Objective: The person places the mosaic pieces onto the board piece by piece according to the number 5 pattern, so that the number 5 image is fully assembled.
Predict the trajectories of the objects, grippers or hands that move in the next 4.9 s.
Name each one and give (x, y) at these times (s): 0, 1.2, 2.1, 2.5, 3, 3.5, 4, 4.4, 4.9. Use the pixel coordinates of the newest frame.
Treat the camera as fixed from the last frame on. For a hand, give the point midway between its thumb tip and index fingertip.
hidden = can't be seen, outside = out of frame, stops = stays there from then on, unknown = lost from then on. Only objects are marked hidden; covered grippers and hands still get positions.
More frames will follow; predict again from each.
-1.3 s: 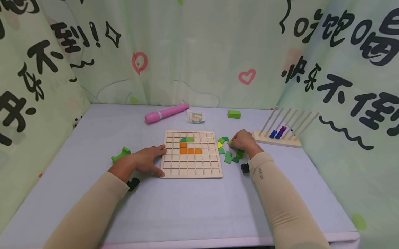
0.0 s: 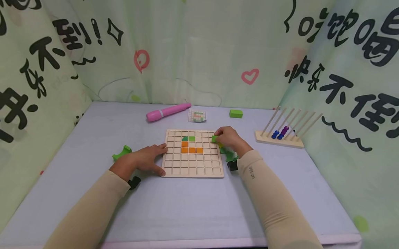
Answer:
light green square tile: (214, 139) (198, 138) stops
light green square tile: (223, 140) (223, 140) (223, 140) (223, 140) (223, 140) (224, 141) (215, 138) (207, 138) (205, 139)
right hand: (220, 137) (205, 137) (210, 135) (226, 134) (228, 139) (229, 140) (221, 136) (213, 136) (212, 136)

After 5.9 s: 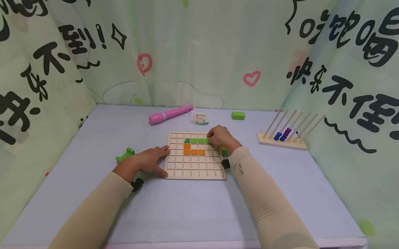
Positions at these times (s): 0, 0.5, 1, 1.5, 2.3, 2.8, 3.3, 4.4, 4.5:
yellow quarter-circle tile: (223, 147) (223, 147) (223, 147) (224, 147) (224, 144) (214, 146) (209, 151) stops
right hand: (213, 138) (224, 141) (229, 146) (232, 147) (229, 143) (220, 145) (215, 151) (215, 147) (217, 146)

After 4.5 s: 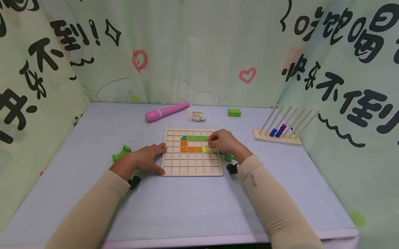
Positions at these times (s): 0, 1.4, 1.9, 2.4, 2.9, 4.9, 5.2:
green square tile: hidden (223, 151) (220, 150) (211, 154) (206, 155) stops
right hand: (213, 143) (228, 151) (225, 148) (217, 152) (212, 153) (236, 153) (237, 154)

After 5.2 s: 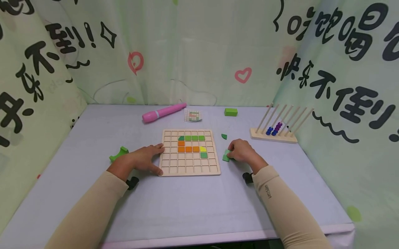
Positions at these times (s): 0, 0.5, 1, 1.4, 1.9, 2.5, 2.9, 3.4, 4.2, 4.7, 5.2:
green square tile: (228, 153) (227, 152) (222, 152) (213, 155) (204, 160) stops
right hand: (233, 153) (232, 152) (227, 150) (218, 153) (211, 158) (210, 159) (211, 159) (225, 138) (232, 136) (228, 136) (224, 135)

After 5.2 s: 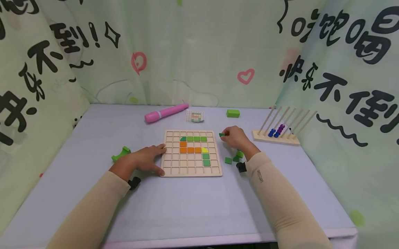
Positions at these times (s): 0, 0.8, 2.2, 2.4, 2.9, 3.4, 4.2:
dark green quarter-circle tile: (222, 135) (209, 159) (207, 169) stops
green square tile: (241, 148) (241, 148) (241, 148) (241, 148) (241, 148) (240, 148) (210, 155)
right hand: (226, 137) (215, 157) (219, 158) (230, 148) (245, 146) (245, 147) (218, 154)

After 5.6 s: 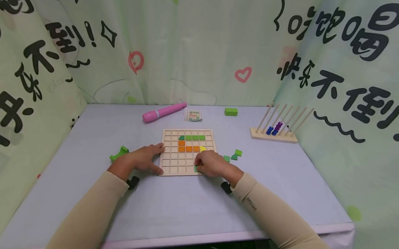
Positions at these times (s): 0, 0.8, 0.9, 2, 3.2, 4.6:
green square tile: (227, 158) (227, 158) (227, 158) (222, 156) (189, 169) (190, 169)
right hand: (202, 167) (226, 154) (229, 155) (227, 155) (197, 167) (230, 155)

